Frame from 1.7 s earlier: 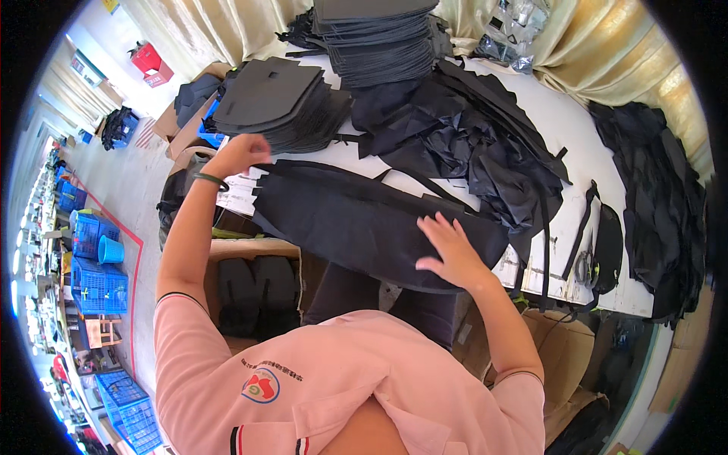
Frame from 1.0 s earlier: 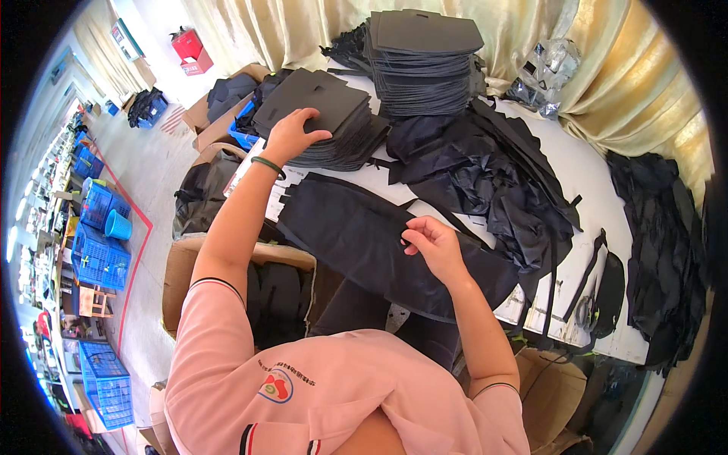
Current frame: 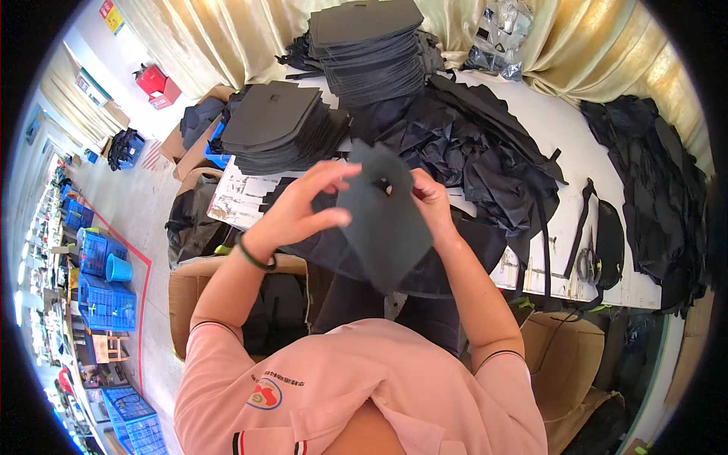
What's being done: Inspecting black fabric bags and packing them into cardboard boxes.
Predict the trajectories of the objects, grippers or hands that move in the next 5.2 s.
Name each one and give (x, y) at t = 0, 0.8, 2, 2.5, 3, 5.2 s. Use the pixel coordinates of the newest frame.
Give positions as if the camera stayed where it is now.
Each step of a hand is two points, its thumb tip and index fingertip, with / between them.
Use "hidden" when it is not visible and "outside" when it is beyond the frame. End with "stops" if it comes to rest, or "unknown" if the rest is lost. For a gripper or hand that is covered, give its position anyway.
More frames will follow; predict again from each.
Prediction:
dark gray slotted foam panel: (382, 216) (373, 222) (428, 249) (426, 253) (430, 253) (439, 258)
black webbing strap: (384, 185) (375, 198) (407, 221) stops
left hand: (351, 222)/(361, 184) (381, 209)/(386, 185) (349, 190)/(350, 165) (420, 234)/(445, 227) (434, 223)/(457, 201) (319, 174)/(307, 170)
right hand: (397, 190)/(397, 188) (410, 206)/(399, 191) (455, 231)/(447, 197) (454, 238)/(441, 202) (454, 233)/(445, 200) (467, 168)/(476, 150)

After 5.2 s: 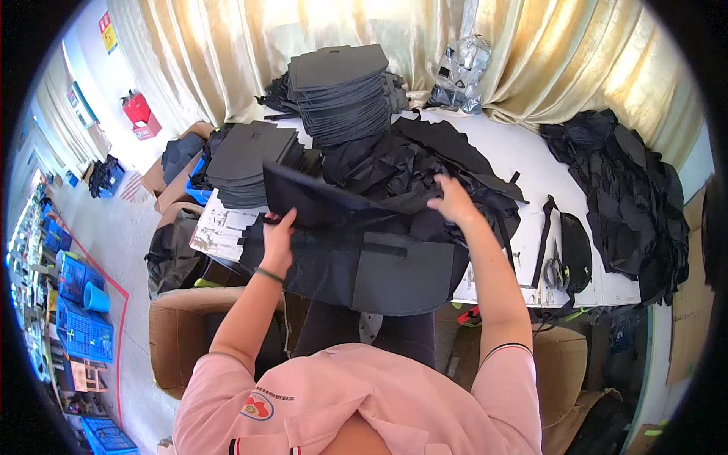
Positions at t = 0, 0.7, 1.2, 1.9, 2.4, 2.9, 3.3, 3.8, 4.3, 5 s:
dark gray slotted foam panel: (250, 151) (250, 151) (250, 151) (250, 151) (250, 151) (247, 152) (240, 152) (350, 205) (340, 250) (400, 268)
long black fabric piece: (341, 201) (361, 201) (326, 267) (345, 265) (331, 263) stops
black webbing strap: hidden hidden hidden hidden (381, 220) (350, 227) (364, 220) (355, 217) (347, 221) (369, 232)
left hand: (295, 210)/(284, 206) (383, 210)/(383, 189) (241, 239)/(247, 230) (275, 240)/(266, 231) (249, 225)/(250, 215) (267, 169)/(252, 156) (251, 171)/(250, 162) (291, 232)/(302, 214) (344, 231)/(346, 222) (232, 219)/(226, 209)
right hand: (429, 198)/(436, 181) (407, 209)/(413, 201) (405, 341)/(406, 329) (409, 271)/(407, 242) (393, 286)/(386, 253) (355, 240)/(352, 235) (347, 237)/(346, 237) (364, 205)/(364, 203) (361, 231)/(350, 226) (413, 254)/(406, 233)

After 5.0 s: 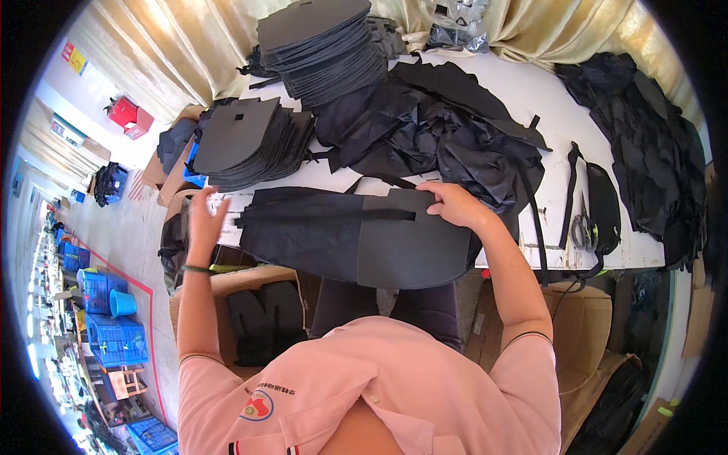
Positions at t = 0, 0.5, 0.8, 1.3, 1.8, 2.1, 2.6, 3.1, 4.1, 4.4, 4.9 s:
dark gray slotted foam panel: (412, 239) (402, 245) (405, 246) (397, 278) stops
long black fabric piece: (466, 97) (466, 97) (466, 97) (466, 97) (462, 91) (425, 198) (384, 244) (386, 248) (362, 142) (324, 168) (316, 261)
left hand: (227, 202)/(219, 192) (394, 227)/(412, 211) (395, 230)/(410, 217) (402, 273)/(425, 231) (406, 271)/(421, 230) (391, 156)/(397, 148) (396, 199)/(402, 195) (402, 223)/(404, 196) (360, 119)/(333, 78) (288, 147)/(281, 134) (219, 255)/(219, 247)
right hand: (429, 215)/(418, 191) (425, 224)/(412, 187) (428, 222)/(415, 191) (473, 170)/(475, 155) (489, 124)/(487, 116) (372, 234)/(356, 228) (429, 190)/(409, 176) (419, 189)/(404, 182) (343, 47)/(357, 37) (359, 154)/(386, 137) (428, 330)/(428, 322)

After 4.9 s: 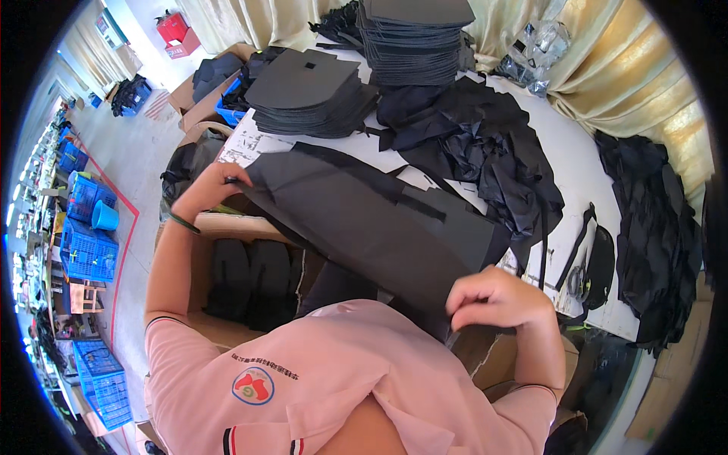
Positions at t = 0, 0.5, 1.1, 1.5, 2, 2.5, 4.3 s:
dark gray slotted foam panel: (300, 80) (300, 80) (300, 80) (300, 80) (300, 80) (291, 89) (397, 222)
long black fabric piece: (353, 227) (353, 251) (377, 218) (366, 215) (360, 222) stops
black webbing strap: hidden hidden (432, 179) (432, 179) (424, 182) (417, 184) hidden
left hand: (241, 193)/(245, 185) (248, 219)/(240, 207) (295, 175)/(284, 165) (291, 166)/(286, 158) (322, 143)/(316, 141) (347, 110)/(335, 92) (408, 198)/(410, 157)
right hand: (454, 320)/(453, 313) (453, 287)/(454, 285) (466, 229)/(473, 223) (422, 261)/(424, 222) (419, 212)/(424, 177) (406, 175)/(405, 172) (417, 172)/(410, 155)

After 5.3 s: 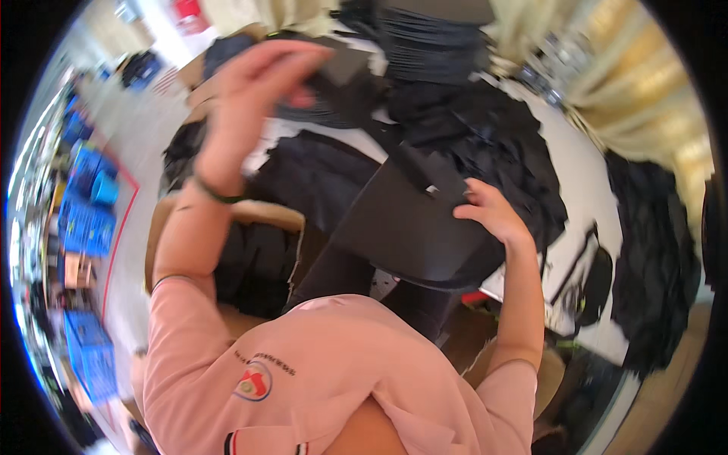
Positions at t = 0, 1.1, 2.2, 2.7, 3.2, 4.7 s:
dark gray slotted foam panel: (409, 218) (452, 249) (446, 249) (446, 249) (446, 249) hidden
long black fabric piece: hidden hidden (522, 139) (552, 108) (480, 102) (380, 218)
black webbing strap: (387, 142) (438, 212) (438, 212) (438, 212) (438, 212) hidden
left hand: (307, 59)/(320, 50) (442, 231)/(462, 224) (419, 273)/(449, 241) (537, 107)/(533, 66) (345, 96)/(351, 84) (332, 152)/(331, 145)
right hand: (460, 209)/(457, 188) (470, 240)/(484, 227) (540, 161)/(541, 145) (608, 121)/(611, 95) (648, 185)/(651, 186) (438, 260)/(443, 227)

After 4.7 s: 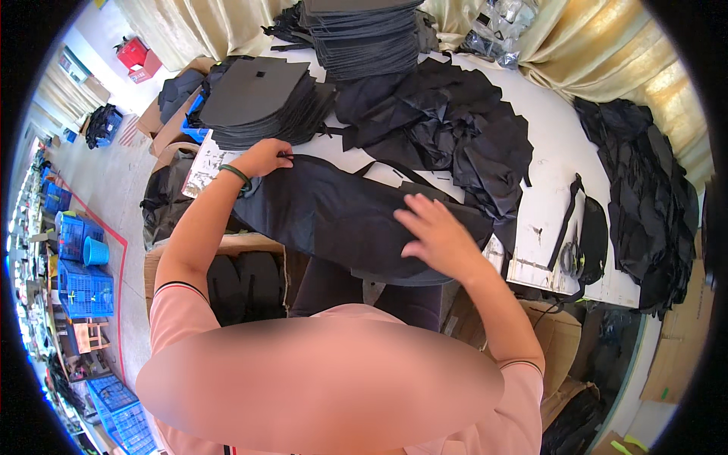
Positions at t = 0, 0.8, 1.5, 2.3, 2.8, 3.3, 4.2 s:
dark gray slotted foam panel: (253, 92) (253, 92) (255, 92) (323, 121) (375, 206) (355, 201) (404, 235)
long black fabric piece: (353, 218) (334, 229) stops
black webbing strap: (400, 172) (385, 171) (372, 170) (362, 166) (361, 170) (363, 173) (373, 203)
left hand: (289, 166)/(287, 160) (338, 162)/(301, 188) (284, 122)/(276, 95) (280, 153)/(289, 134) (344, 216)/(354, 183) (352, 173)/(352, 166) (360, 184)/(370, 154)
right hand: (415, 248)/(412, 214) (370, 209)/(366, 163) (382, 176)/(376, 176) (381, 152)/(382, 150) (378, 182)/(374, 177) (392, 198)/(377, 176) (428, 220)/(418, 176)

